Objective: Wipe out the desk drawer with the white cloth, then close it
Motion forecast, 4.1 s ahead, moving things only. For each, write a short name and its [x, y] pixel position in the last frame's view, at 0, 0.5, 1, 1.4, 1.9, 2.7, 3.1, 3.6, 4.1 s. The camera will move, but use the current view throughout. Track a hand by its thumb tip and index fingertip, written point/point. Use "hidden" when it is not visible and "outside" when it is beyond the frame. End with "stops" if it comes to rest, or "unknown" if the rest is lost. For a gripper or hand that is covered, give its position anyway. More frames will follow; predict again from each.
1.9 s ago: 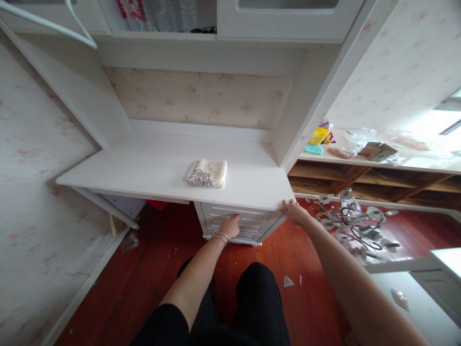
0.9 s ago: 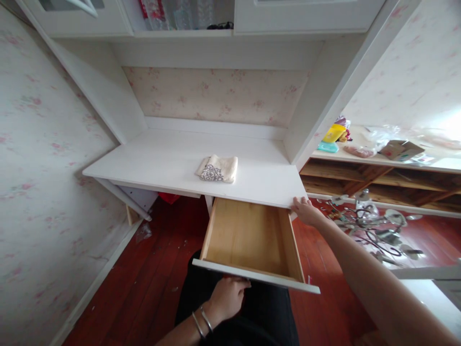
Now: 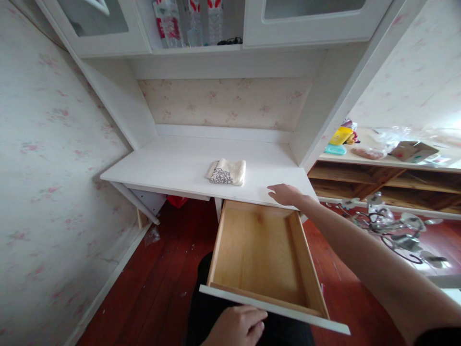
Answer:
white patterned cloth: [227, 172] [227, 172] [236, 180] [237, 181] [242, 192] [243, 226] [244, 226] [271, 231] hidden
left hand: [260, 325]/[271, 319] [228, 287]/[239, 278] [226, 289]/[235, 278] [211, 287]/[214, 278] [212, 286]/[217, 280] [211, 285]/[216, 281] [212, 284]/[216, 280] stops
right hand: [270, 194]/[269, 190] [234, 194]/[232, 186] [248, 194]/[249, 193] [233, 201]/[231, 180] [244, 204]/[236, 194] [234, 243]/[232, 225] [236, 233]/[236, 225] [269, 238]/[269, 226] unknown

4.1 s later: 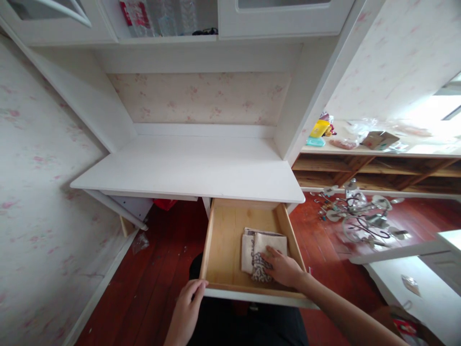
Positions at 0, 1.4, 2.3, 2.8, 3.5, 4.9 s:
white patterned cloth: hidden [230, 223] [264, 244] [257, 257] [229, 235] hidden

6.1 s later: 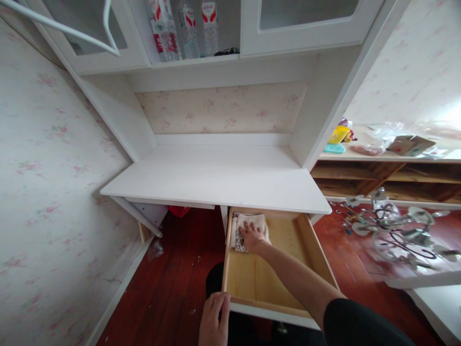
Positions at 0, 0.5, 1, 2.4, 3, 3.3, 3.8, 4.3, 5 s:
white patterned cloth: [249, 233] [279, 234] hidden [250, 234] [281, 234] [284, 248] [291, 276] [252, 270] [248, 232]
right hand: [246, 244]/[239, 229] [278, 243]/[272, 228] unknown

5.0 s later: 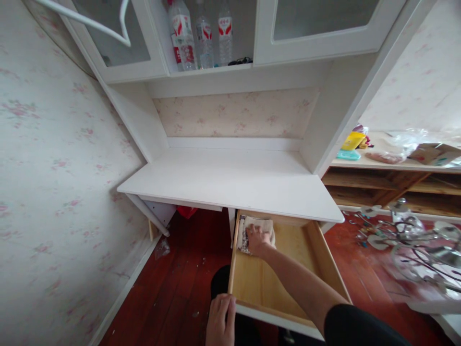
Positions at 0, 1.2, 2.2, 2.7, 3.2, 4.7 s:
white patterned cloth: [255, 235] [294, 259] [257, 273] [257, 237] [291, 240] [254, 235]
right hand: [250, 245]/[245, 229] [301, 275]/[284, 253] [251, 293]/[242, 269] [248, 247]/[245, 231] [287, 248]/[277, 236] [252, 240]/[251, 244]

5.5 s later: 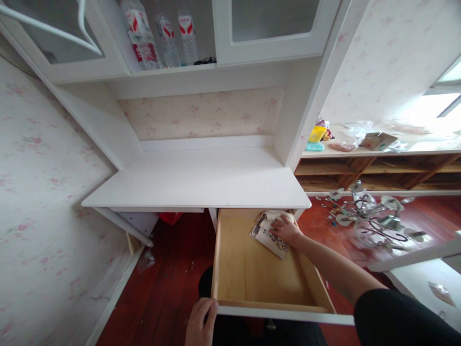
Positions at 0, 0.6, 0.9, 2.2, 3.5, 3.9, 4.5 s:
white patterned cloth: [272, 234] [278, 252] [284, 277] [224, 267] [226, 223] [239, 224] [280, 235]
right hand: [277, 233]/[271, 232] [291, 264]/[288, 256] [297, 286]/[291, 277] [220, 263]/[220, 261] [233, 229]/[227, 228] [247, 231]/[244, 233] [283, 250]/[284, 251]

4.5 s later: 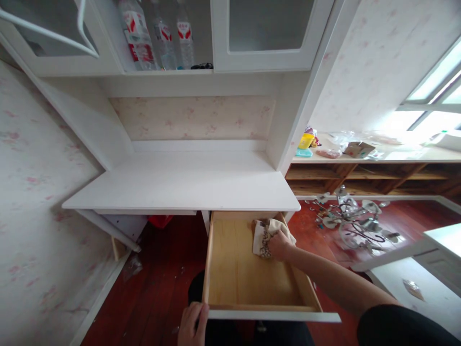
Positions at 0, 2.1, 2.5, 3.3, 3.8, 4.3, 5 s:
white patterned cloth: [271, 237] [219, 231] [225, 230] [265, 233] [248, 255] [223, 286] [202, 243]
right hand: [274, 252]/[274, 254] [225, 240]/[220, 233] [224, 237]/[221, 237] [269, 240]/[268, 243] unknown

